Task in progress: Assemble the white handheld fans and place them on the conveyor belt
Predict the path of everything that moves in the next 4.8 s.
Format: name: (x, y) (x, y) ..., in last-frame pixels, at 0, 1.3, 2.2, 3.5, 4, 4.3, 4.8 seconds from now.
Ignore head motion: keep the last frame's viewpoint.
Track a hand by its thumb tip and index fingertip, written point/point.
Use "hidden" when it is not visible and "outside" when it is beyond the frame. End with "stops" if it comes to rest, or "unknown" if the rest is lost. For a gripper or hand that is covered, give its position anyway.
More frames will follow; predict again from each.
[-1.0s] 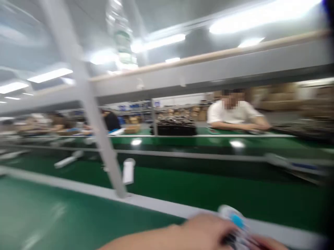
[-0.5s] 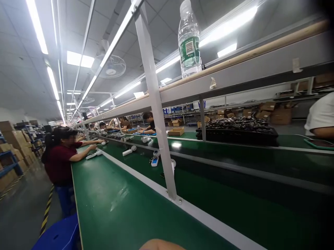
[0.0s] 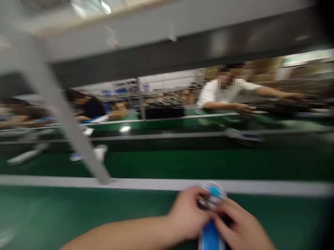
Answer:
white handheld fan with blue battery: (211, 219) (240, 228) (244, 225) (139, 144) stops
white handheld fan with blue battery: (244, 137) (244, 137) (244, 137) (244, 137) (188, 136) (194, 146) (238, 225)
left hand: (220, 226)/(214, 203) (218, 208)/(216, 199) (215, 213)/(231, 206) unknown
right hand: (209, 211)/(207, 213) (220, 215)/(219, 218) (229, 217)/(234, 225) unknown

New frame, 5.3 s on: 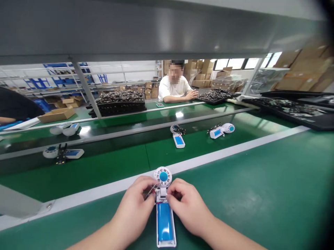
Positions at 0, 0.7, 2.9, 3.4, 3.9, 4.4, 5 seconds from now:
white handheld fan with blue battery: (164, 207) (173, 209) (60, 167) stops
white handheld fan with blue battery: (178, 137) (178, 137) hidden (167, 212) (168, 211) (167, 212) (165, 212)
left hand: (156, 191)/(163, 185) (162, 201)/(173, 196) (115, 182)/(119, 176) (157, 195)/(159, 179) (161, 204)/(162, 183) (161, 194)/(161, 181) (160, 191)/(160, 181)
right hand: (171, 196)/(168, 200) (171, 200)/(174, 208) unknown

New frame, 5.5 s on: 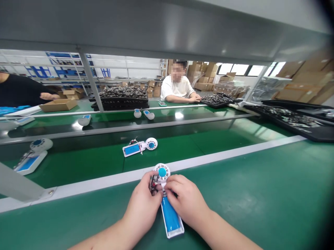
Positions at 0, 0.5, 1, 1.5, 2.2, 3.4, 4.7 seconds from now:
white handheld fan with blue battery: (168, 201) (168, 201) (171, 201) (173, 205) (186, 202) hidden (61, 163)
white handheld fan with blue battery: (140, 147) (140, 147) (140, 147) (140, 147) (140, 147) (111, 184) (153, 204)
left hand: (160, 189)/(161, 175) (161, 188)/(162, 175) (165, 186)/(160, 175) (161, 195)/(168, 187) (160, 198)/(175, 185) (130, 162)/(123, 162) (155, 192)/(156, 179)
right hand: (170, 189)/(163, 191) (170, 187)/(164, 189) (166, 191)/(164, 195) (168, 194)/(168, 198) (170, 192)/(171, 199) (164, 192)/(160, 198) (161, 192)/(158, 198)

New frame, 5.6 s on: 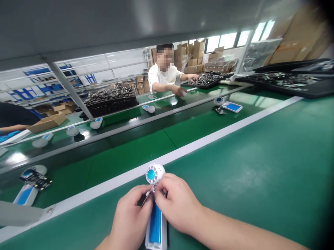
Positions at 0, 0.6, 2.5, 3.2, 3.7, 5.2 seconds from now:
white handheld fan with blue battery: (156, 207) (159, 206) (66, 147) (66, 147) (66, 147) hidden
white handheld fan with blue battery: (228, 106) (228, 106) (200, 113) (190, 115) (179, 167) (196, 172)
left hand: (151, 194)/(155, 189) (151, 202)/(161, 191) unknown
right hand: (160, 192)/(163, 198) (164, 196)/(162, 200) (194, 112)/(197, 111) (185, 113)/(185, 114) (179, 173)/(176, 178) (181, 185)/(184, 190)

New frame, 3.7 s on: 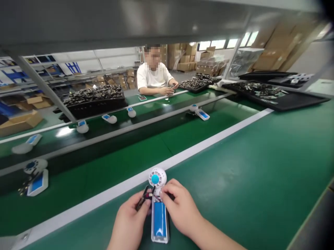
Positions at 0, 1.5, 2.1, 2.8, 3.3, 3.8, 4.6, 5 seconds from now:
white handheld fan with blue battery: (159, 206) (170, 208) (159, 214) (120, 153) (88, 160) stops
white handheld fan with blue battery: (200, 112) (200, 112) (200, 112) (200, 112) (200, 112) (158, 128) (159, 197) (165, 204)
left hand: (150, 198)/(154, 193) (152, 211)/(162, 198) (149, 208)/(157, 201) (119, 147)/(112, 138) (160, 126)/(159, 123) (161, 129)/(159, 128) (152, 193)/(147, 176) (153, 195)/(157, 189)
right hand: (163, 192)/(160, 197) (164, 203)/(166, 210) (159, 202)/(157, 206) (163, 199)/(158, 187) unknown

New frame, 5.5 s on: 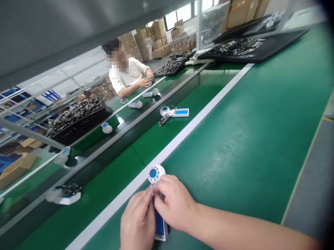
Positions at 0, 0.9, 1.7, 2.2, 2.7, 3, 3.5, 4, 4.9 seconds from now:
white handheld fan with blue battery: (158, 203) (40, 220) (40, 220) (40, 220) (40, 220) (40, 220) (40, 220) (40, 220) hidden
white handheld fan with blue battery: (175, 112) (175, 112) (154, 183) (161, 206) (157, 208) (160, 207) (161, 209) (160, 208) (109, 165)
white handheld fan with blue battery: hidden hidden (204, 78) (204, 78) (204, 78) (204, 78) (204, 78) (204, 78) (185, 97)
left hand: (151, 200)/(158, 188) (145, 129)/(142, 125) (151, 165)/(150, 164) (155, 191)/(157, 193) (153, 195)/(155, 195) (154, 200)/(157, 193) (154, 202)/(156, 191) (156, 206)/(158, 193) (179, 111)/(174, 109)
right hand: (159, 194)/(159, 200) (161, 182)/(158, 181) (162, 169)/(160, 170) (161, 188)/(159, 194) (158, 194)/(157, 199) (161, 196)/(160, 199) (161, 197)/(161, 200) (162, 197)/(162, 202) (155, 192)/(155, 187)

